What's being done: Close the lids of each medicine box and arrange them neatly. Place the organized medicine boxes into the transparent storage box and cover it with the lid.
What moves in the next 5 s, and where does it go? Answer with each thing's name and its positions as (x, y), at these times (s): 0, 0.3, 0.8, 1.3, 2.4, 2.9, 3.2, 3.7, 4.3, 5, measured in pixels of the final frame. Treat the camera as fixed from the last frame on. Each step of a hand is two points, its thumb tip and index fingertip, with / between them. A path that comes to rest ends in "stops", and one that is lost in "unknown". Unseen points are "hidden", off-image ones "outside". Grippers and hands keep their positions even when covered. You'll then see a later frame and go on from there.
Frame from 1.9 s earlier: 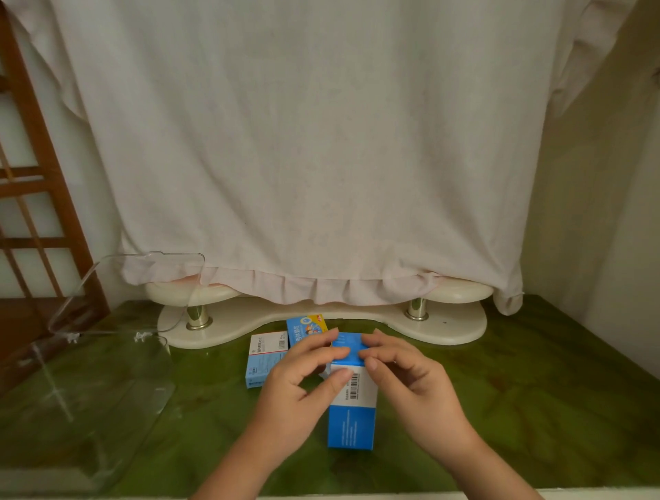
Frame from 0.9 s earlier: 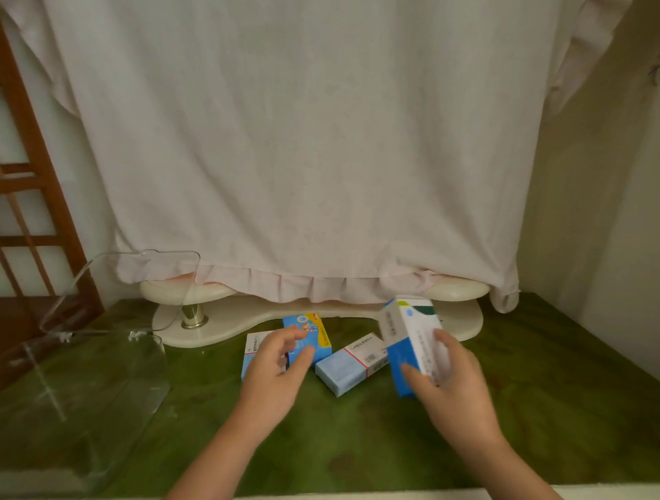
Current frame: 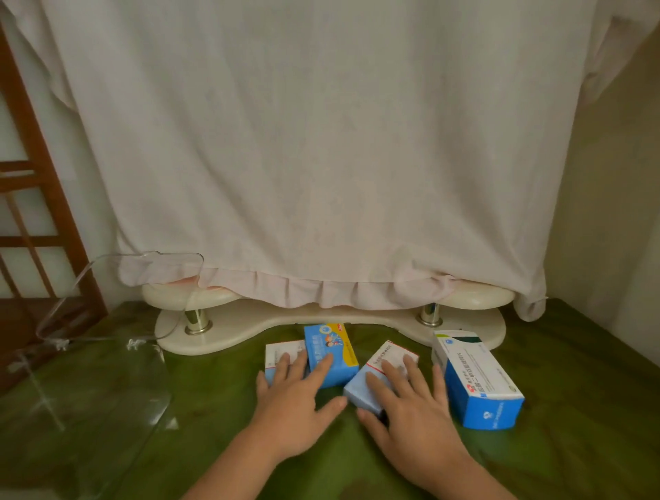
large blue and white medicine box: (475, 378) (540, 378) (569, 385) hidden hidden (601, 384) stops
small light blue and white medicine box: (285, 363) (341, 366) (377, 364) (380, 373) (380, 373) (380, 373) (380, 373) (380, 373) (380, 373) (442, 376)
blue and yellow medicine box: (331, 354) (390, 359) (426, 363) (493, 379) stops
long pale blue and white medicine box: (379, 377) (446, 379) (477, 381) (551, 398) stops
transparent storage box with hinged lid: (82, 412) (82, 412) (82, 412) (82, 412) (123, 434) (268, 409) (326, 405) (355, 407) (338, 403) (342, 401)
left hand: (347, 395)/(331, 347) (414, 407)/(390, 354) (429, 396)/(412, 348) (277, 362)/(276, 336) (57, 364)/(84, 336) (195, 352)/(214, 319) (255, 350)/(269, 315) (285, 346)/(292, 321) (266, 353)/(281, 324) (274, 350)/(285, 327)
right hand: (358, 409)/(372, 405) (422, 401)/(432, 365) (442, 395)/(470, 349) (340, 383)/(352, 359) (215, 314)/(213, 307) (337, 309)/(330, 303) (387, 307)/(379, 303) (407, 310)/(401, 303) (432, 327)/(428, 331) (433, 387)/(443, 355)

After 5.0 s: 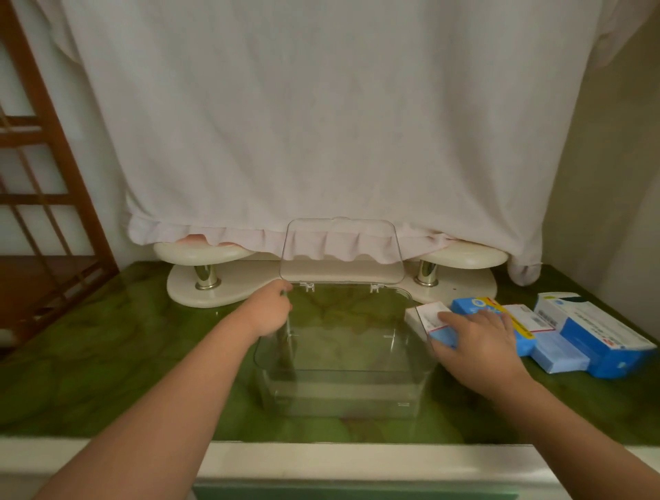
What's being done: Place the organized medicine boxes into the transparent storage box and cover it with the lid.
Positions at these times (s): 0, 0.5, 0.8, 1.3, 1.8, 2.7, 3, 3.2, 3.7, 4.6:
small light blue and white medicine box: (437, 327) (341, 308) (312, 345) (306, 339) stops
blue and yellow medicine box: (497, 323) (497, 323) (497, 323) (497, 323) (497, 323) (481, 319) (461, 324) (457, 324) (401, 272) (365, 329)
left hand: (283, 302)/(292, 283) (289, 279)/(296, 287) stops
right hand: (428, 336)/(439, 310) (343, 327)/(343, 287) (321, 361)/(311, 320) (313, 348)/(304, 321) (327, 341)/(299, 331) (460, 310)/(483, 296) (450, 325)/(466, 310) (448, 329)/(470, 313) (396, 280)/(408, 239) (369, 334)/(355, 303)

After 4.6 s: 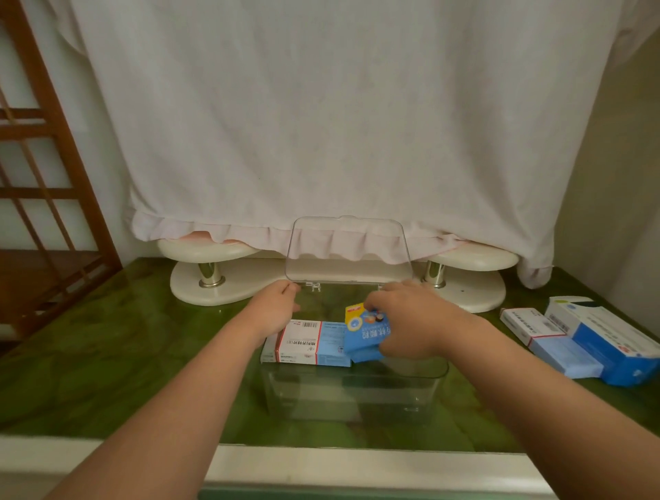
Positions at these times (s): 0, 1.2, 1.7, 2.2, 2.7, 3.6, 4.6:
blue and yellow medicine box: (373, 332) (385, 350) (389, 349) (395, 349) stops
long pale blue and white medicine box: (551, 341) (551, 341) (551, 341) (551, 341) (569, 349) (474, 341) (320, 334)
right hand: (377, 337)/(363, 305) (347, 337)/(364, 329) (366, 369)/(356, 336) (367, 315)/(366, 290) (484, 320)/(497, 294) (459, 348)/(474, 318) (317, 345)/(316, 312)

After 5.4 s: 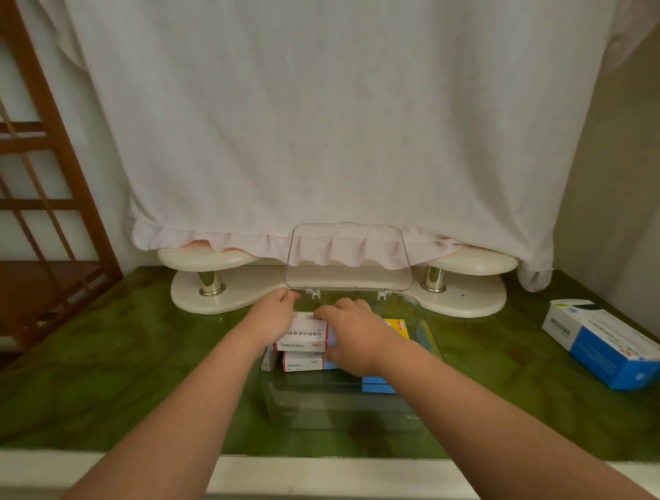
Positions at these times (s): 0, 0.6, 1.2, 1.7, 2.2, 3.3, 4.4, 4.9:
large blue and white medicine box: (604, 343) (604, 343) (604, 343) (604, 343) (604, 343) (624, 347) (414, 276) (329, 353)
long pale blue and white medicine box: (320, 331) (331, 324) (325, 318) (321, 338) (320, 337) (325, 330) stops
left hand: (292, 288)/(301, 289) (291, 286)/(307, 299) (274, 275)/(302, 298) (285, 293)/(304, 300) (288, 288)/(303, 297) (292, 296)/(299, 297) (293, 298)/(302, 301) (300, 306)/(308, 312)
right hand: (323, 348)/(316, 312) (336, 345)/(325, 298) (324, 345)/(321, 293) (322, 356)/(317, 318) (327, 347)/(313, 320) (527, 308)/(553, 288) (413, 275)/(424, 244) (325, 348)/(316, 312)

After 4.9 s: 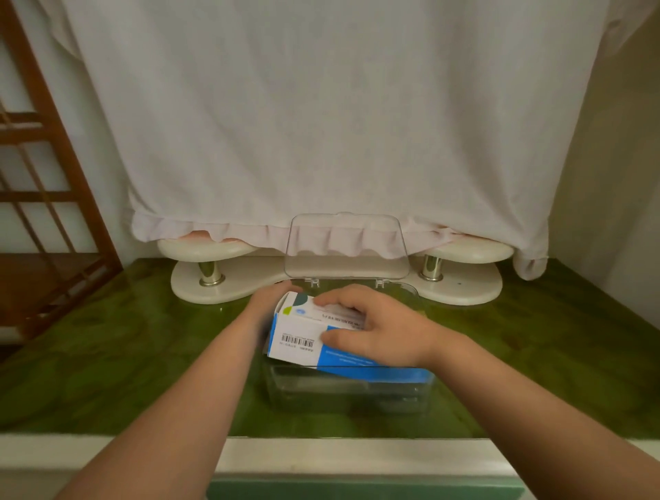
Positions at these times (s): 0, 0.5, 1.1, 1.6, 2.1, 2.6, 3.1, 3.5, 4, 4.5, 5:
large blue and white medicine box: (328, 338) (320, 357) stops
left hand: (299, 294)/(307, 300) (290, 287)/(305, 291) (290, 284)/(304, 288) (291, 285)/(303, 290) (287, 255)/(290, 264) (291, 231)/(291, 242) (268, 192)/(283, 204) (249, 215)/(274, 236) (256, 306)/(274, 288) (263, 326)/(267, 295) (246, 318)/(250, 304)
right hand: (324, 333)/(315, 299) (314, 355)/(306, 318) (314, 353)/(308, 324) (326, 315)/(324, 302) (409, 252)/(402, 266) (403, 227)/(402, 239) (448, 190)/(419, 212) (460, 212)/(430, 235) (448, 315)/(443, 290) (440, 351)/(439, 311) (463, 329)/(455, 307)

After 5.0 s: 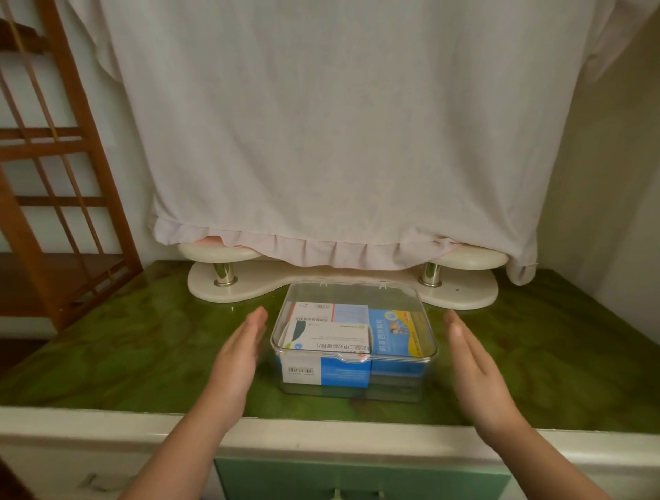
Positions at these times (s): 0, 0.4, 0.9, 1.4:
large blue and white medicine box: (325, 350) (326, 351) (211, 336) (118, 327)
blue and yellow medicine box: (397, 340) (396, 339) (285, 323) (189, 316)
long pale blue and white medicine box: (331, 313) (330, 312) (224, 299) (141, 295)
transparent storage box with hinged lid: (353, 340) (355, 339) (238, 324) (142, 316)
left hand: (260, 309)/(263, 300) (283, 317)/(306, 316) (158, 308)/(184, 308) (64, 298)/(84, 306)
right hand: (452, 323)/(448, 306) (414, 318)/(391, 327) (299, 295)/(281, 303) (190, 285)/(211, 285)

